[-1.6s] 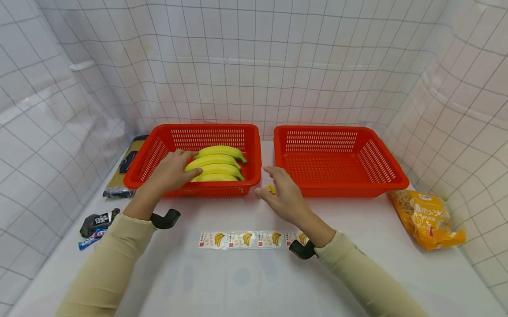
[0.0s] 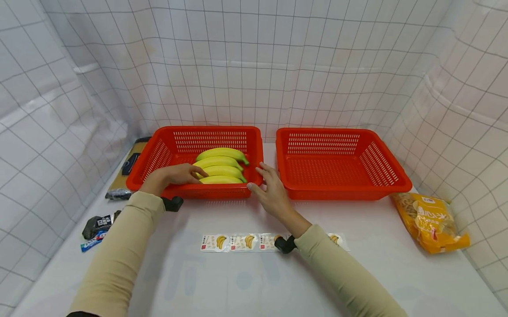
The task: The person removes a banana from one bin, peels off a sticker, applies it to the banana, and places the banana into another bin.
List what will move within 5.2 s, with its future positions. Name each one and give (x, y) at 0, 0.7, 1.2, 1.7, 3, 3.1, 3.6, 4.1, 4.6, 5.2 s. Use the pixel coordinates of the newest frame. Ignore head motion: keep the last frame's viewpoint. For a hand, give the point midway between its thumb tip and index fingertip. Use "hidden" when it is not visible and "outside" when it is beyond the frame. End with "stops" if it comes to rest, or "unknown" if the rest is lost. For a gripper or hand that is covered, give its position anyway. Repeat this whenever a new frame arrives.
yellow banana: (217, 180) (213, 169) (198, 168) (226, 211) (267, 214) stops
left hand: (197, 181) (196, 167) (173, 171) (202, 213) (247, 214) (245, 213) (272, 227) (293, 241) (293, 242) (300, 249)
right hand: (244, 176) (244, 176) (244, 176) (245, 175) (245, 176) (247, 177) (286, 203) (318, 233) (323, 239) (325, 249)

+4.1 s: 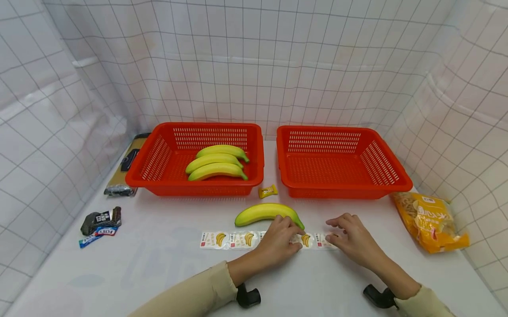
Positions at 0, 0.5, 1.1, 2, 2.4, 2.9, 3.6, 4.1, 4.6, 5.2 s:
white sticker with banana picture: (326, 240) (326, 240) (330, 249) (332, 249) (345, 245) (315, 226) (276, 210) stops
left hand: (293, 239) (293, 241) (300, 248) (300, 248) (300, 248) (289, 233) (257, 211) (255, 209) (255, 209) (254, 205)
right hand: (318, 231) (323, 238) (324, 247) (327, 248) (335, 241) (308, 224) (272, 210) (270, 209) (271, 210) (274, 206)

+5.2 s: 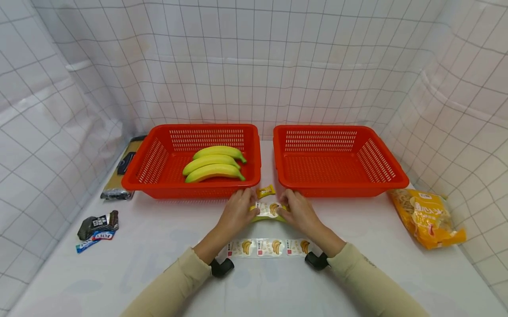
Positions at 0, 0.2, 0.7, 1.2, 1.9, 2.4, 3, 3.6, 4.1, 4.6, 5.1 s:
yellow banana: (268, 215) (268, 215) (268, 215) (268, 215) (268, 215) (268, 215) (268, 213) (269, 214) (269, 215) (269, 216) (296, 188)
white sticker with banana picture: (268, 210) (267, 210) (267, 211) (268, 212) (268, 210) (269, 211) (269, 210) (269, 211) (269, 212) (269, 214) (293, 186)
left hand: (251, 206) (253, 209) (255, 211) (252, 213) (254, 212) (253, 213) (243, 215) (242, 216) (242, 216) (242, 218) (264, 193)
right hand: (271, 206) (267, 209) (262, 211) (266, 213) (262, 210) (266, 212) (268, 212) (305, 208) (337, 191) (342, 185) (342, 186)

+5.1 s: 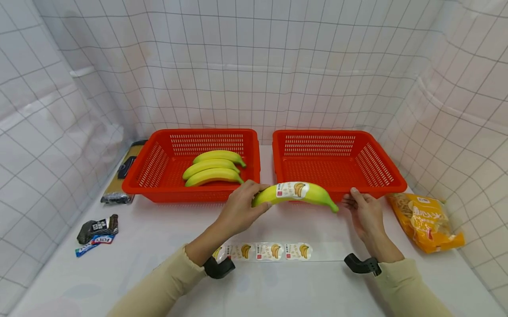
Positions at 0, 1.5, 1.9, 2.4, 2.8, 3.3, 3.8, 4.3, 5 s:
yellow banana: (294, 191) (316, 180) stops
white sticker with banana picture: (292, 189) (320, 179) stops
left hand: (263, 197) (297, 180) (296, 180) (296, 169) (265, 169) (211, 172) (191, 172) (192, 174) (195, 175)
right hand: (340, 189) (340, 189) (340, 189) (333, 194) (296, 198) (253, 189) (242, 177) stops

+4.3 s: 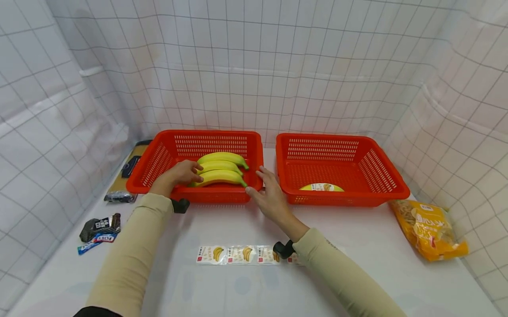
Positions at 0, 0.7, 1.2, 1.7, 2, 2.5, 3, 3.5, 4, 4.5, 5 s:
yellow banana: (217, 176) (219, 177) (214, 162) (204, 169) (215, 199) (244, 214) (268, 219) (272, 218) stops
left hand: (196, 175) (198, 175) (190, 165) (177, 175) (186, 204) (216, 218) (244, 219) (247, 219) (266, 238) (272, 253) (273, 256)
right hand: (243, 180) (243, 181) (243, 180) (243, 180) (243, 180) (243, 181) (244, 180) (249, 183) (281, 220) (294, 252) (295, 255)

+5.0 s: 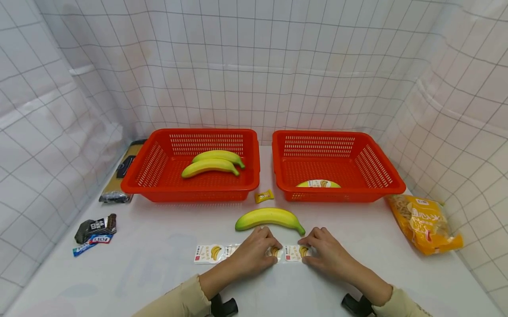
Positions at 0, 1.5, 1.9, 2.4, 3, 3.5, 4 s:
white sticker with banana picture: (297, 253) (297, 251) (299, 233) (281, 232) (272, 216) stops
left hand: (270, 254) (270, 253) (270, 253) (266, 230) (255, 217) stops
right hand: (293, 252) (297, 250) (297, 235) (280, 232) (272, 219) stops

